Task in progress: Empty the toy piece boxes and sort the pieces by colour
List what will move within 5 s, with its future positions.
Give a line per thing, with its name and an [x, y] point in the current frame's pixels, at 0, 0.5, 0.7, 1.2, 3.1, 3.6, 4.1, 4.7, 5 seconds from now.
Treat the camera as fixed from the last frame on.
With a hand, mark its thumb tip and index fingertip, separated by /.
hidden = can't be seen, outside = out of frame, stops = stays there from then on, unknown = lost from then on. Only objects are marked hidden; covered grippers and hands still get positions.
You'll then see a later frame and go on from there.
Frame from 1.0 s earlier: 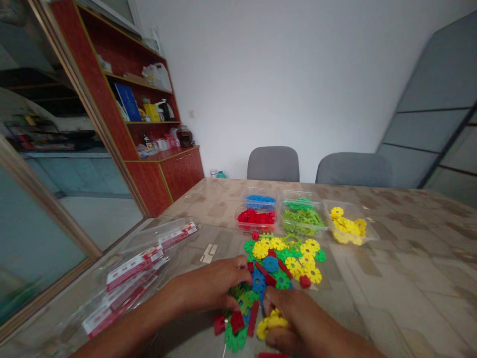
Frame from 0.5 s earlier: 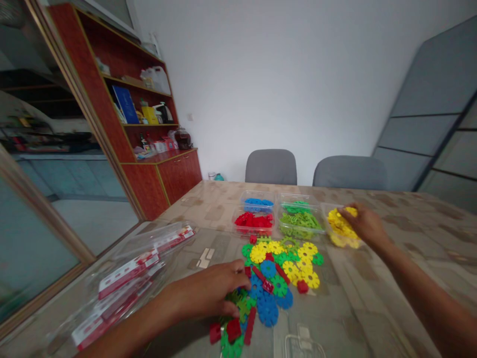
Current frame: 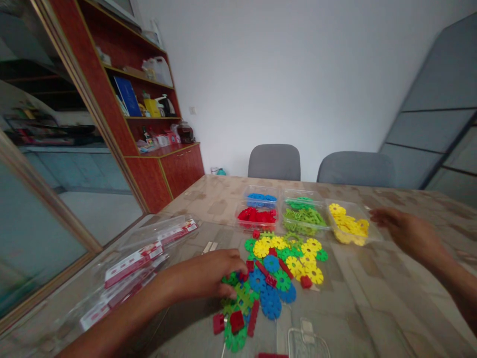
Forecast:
bunch of light green toothed pieces: hidden outside [353, 357] [331, 344] [264, 292] [264, 286] [302, 208] stops
left hand: [232, 305]/[245, 286] [221, 337]/[245, 299] [223, 338]/[249, 296] [241, 338]/[249, 292] [232, 287]/[243, 273] [222, 293]/[238, 273] unknown

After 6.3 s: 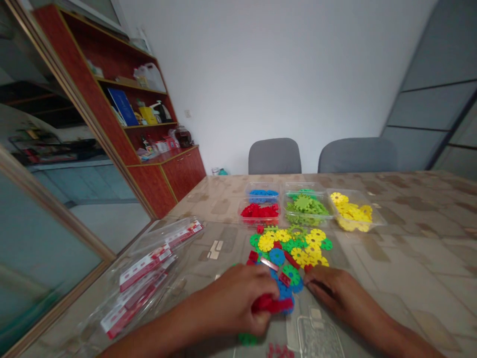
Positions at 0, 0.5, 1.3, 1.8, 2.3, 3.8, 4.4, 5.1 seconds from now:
bunch of red toy pieces: [271, 304] [248, 203] hidden hidden hidden hidden hidden hidden
bunch of green gear pieces: [248, 338] [248, 338] [248, 338] [248, 338] [261, 316] [264, 284] [251, 290] [259, 293]
left hand: [264, 315]/[268, 311] [252, 205]/[249, 202] [255, 214]/[258, 218] [234, 266]/[246, 257] [227, 287]/[243, 264] [227, 291]/[238, 268] [227, 291]/[237, 276] [228, 286]/[237, 276]
right hand: [307, 282]/[307, 297] [307, 280]/[309, 297] [308, 277]/[313, 294] [263, 324]/[258, 319] [275, 326]/[260, 310] [272, 285]/[265, 279] [258, 296]/[251, 283] [271, 301]/[260, 283]

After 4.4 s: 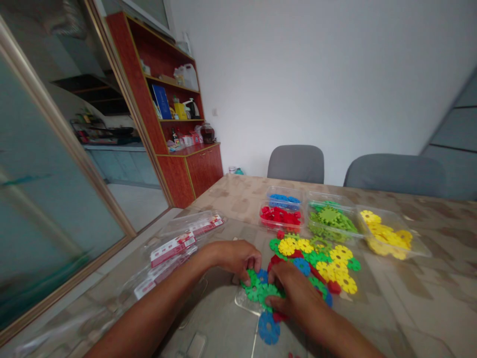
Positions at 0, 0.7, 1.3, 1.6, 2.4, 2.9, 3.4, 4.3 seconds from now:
bunch of green gear pieces: [271, 293] [280, 298] [253, 292] [248, 300] [289, 259] [254, 297] [319, 209] [324, 204]
left hand: [245, 289]/[256, 277] [246, 285]/[256, 277] [248, 265]/[252, 264] [249, 263]/[252, 262] [251, 265]/[256, 261] [248, 261]/[255, 258] [258, 285]/[267, 268] [258, 296]/[262, 275]
right hand: [275, 301]/[270, 287] [290, 310]/[279, 289] [259, 304]/[251, 275] [258, 312]/[255, 299] [297, 261]/[301, 258] [264, 310]/[253, 291] [317, 209]/[323, 210] [337, 299]/[332, 309]

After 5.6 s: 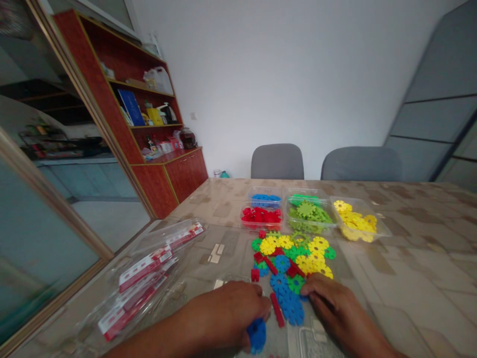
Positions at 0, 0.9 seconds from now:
bunch of blue gear pieces: [256, 335] [286, 288]
left hand: [246, 357]/[260, 328] [286, 310]/[282, 281]

